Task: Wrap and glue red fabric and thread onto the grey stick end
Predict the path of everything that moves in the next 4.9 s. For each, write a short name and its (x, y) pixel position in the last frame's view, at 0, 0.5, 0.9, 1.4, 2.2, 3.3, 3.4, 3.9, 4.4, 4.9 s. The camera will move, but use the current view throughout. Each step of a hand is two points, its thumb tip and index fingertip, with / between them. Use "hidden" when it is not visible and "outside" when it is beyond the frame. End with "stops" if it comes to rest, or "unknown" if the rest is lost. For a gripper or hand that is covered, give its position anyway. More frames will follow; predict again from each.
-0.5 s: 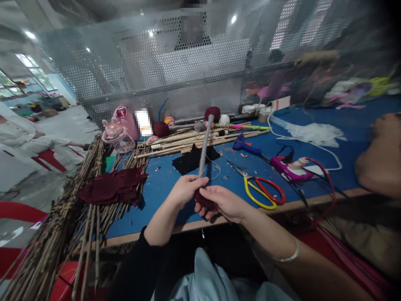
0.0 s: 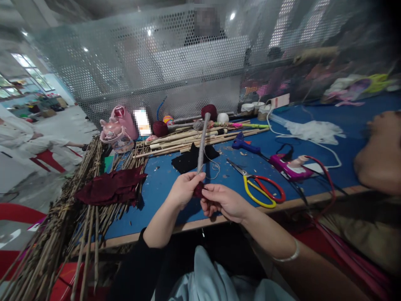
grey stick with dark red ball head: (204, 142) (204, 144) (200, 146) (196, 146) (192, 149) (188, 150) (187, 149) (188, 149) (193, 149) (198, 151)
small dark red fabric piece: (199, 191) (202, 191) (195, 190) (185, 191) (182, 200) (177, 199) (177, 199) (178, 198) (184, 200) (193, 203)
left hand: (206, 173)/(205, 183) (197, 171)/(205, 174) (194, 191)/(196, 202) (184, 192)/(186, 203) (185, 193)/(183, 207) (179, 197)/(177, 206) (180, 193)/(178, 206) (182, 196)/(183, 208) (186, 189)/(189, 204) (197, 191)/(201, 204)
right hand: (201, 191)/(203, 200) (199, 190)/(197, 190) (195, 193)/(192, 189) (189, 177)/(182, 174) (184, 175)/(182, 173) (175, 179)/(180, 178) (176, 178)/(178, 178) (177, 185)/(181, 184) (185, 177)/(188, 184) (192, 208)/(198, 195)

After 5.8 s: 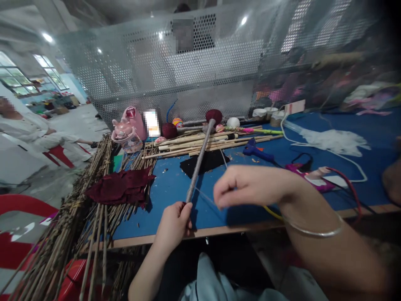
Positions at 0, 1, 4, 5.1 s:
thin grey thread: (213, 199) (231, 179) (204, 162) (223, 125)
right hand: (222, 200)/(226, 210) (184, 197)/(190, 201) (222, 111)/(221, 115) (230, 107)/(230, 109)

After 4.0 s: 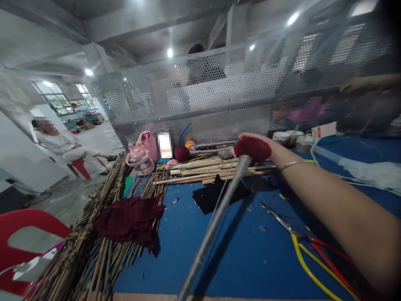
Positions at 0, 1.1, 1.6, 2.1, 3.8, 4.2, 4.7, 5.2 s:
grey stick with dark red ball head: hidden hidden hidden (195, 175) (211, 187) (214, 186) (214, 187) (219, 190)
small dark red fabric piece: hidden hidden hidden hidden hidden (217, 256) (210, 250) (220, 258)
thin grey thread: (221, 194) (243, 156) (231, 197) (212, 266) (238, 248) (244, 255) (244, 226) (245, 209)
right hand: (240, 140)/(238, 143) (250, 138)/(250, 140) unknown

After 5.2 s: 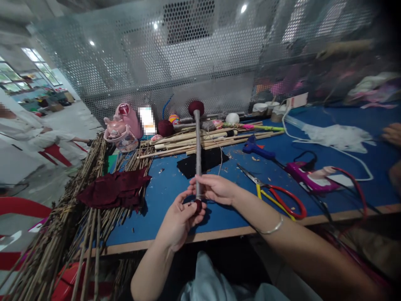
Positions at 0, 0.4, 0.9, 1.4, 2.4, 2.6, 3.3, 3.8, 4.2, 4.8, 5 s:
grey stick with dark red ball head: (199, 153) (201, 154) (206, 155) (206, 153) (207, 154) (207, 153) (202, 152) (194, 157) (195, 152) (197, 153) (197, 153)
small dark red fabric piece: (198, 206) (197, 209) (195, 205) (193, 205) (188, 201) (187, 201) (183, 196) (178, 205) (175, 204) (177, 203) (179, 204)
left hand: (199, 201)/(192, 192) (198, 204)/(193, 195) (195, 201)/(185, 184) (190, 193)/(182, 173) (196, 204)/(193, 206) (195, 205)/(190, 199) (184, 203)/(183, 195) (178, 211)/(176, 205) (177, 213)/(174, 205) (180, 211)/(178, 203) (182, 211)/(176, 200)
right hand: (195, 176)/(194, 183) (194, 182)/(195, 187) (197, 204)/(196, 190) (194, 202)/(196, 193) (191, 197)/(194, 185) (190, 198)/(194, 187) (192, 186)/(188, 190) (189, 193)/(191, 183) (176, 198)/(175, 200) (179, 199)/(179, 186) (182, 200)/(182, 192)

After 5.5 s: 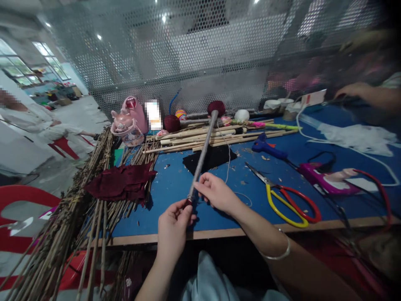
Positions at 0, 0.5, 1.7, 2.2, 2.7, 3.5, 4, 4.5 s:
grey stick with dark red ball head: (204, 150) (207, 149) (206, 148) (212, 147) (216, 147) (221, 149) (220, 152) (206, 157)
small dark red fabric piece: (189, 204) (197, 204) (195, 204) (198, 196) (208, 199) (217, 200) (208, 210) (195, 214)
thin grey thread: (227, 176) (227, 179) (221, 169) (226, 173) (228, 168) stops
left hand: (192, 204)/(189, 200) (200, 205)/(200, 210) (193, 207)/(188, 205) (196, 206)/(193, 201) (205, 210)/(204, 205) (214, 205)/(213, 202) (214, 214)/(192, 193) (201, 219)/(181, 197)
right hand: (191, 184)/(197, 187) (190, 188)/(195, 190) (200, 184)/(204, 191) (204, 189)/(207, 190) (209, 187)/(211, 186) (219, 182)/(214, 182) (211, 176)/(213, 174) (209, 185)/(212, 175)

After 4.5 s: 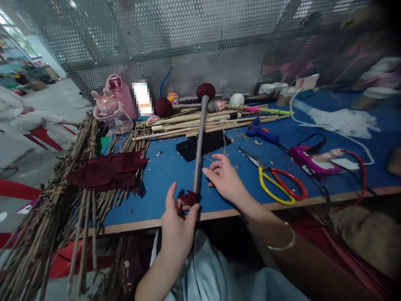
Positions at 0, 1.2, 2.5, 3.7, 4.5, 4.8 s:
grey stick with dark red ball head: (200, 142) (204, 136) (195, 138) (196, 135) stops
small dark red fabric piece: (190, 199) (190, 193) (173, 188) (179, 188) stops
blue hot glue gun: (260, 131) (260, 131) (260, 131) hidden (213, 178) (213, 174)
left hand: (196, 204)/(175, 183) (195, 204)/(187, 199) (180, 188)/(169, 184) (186, 191)/(174, 183) (187, 196)/(176, 181) (187, 196)/(176, 181)
right hand: (204, 170)/(207, 160) (191, 172)/(190, 172) (210, 168)/(204, 160) unknown

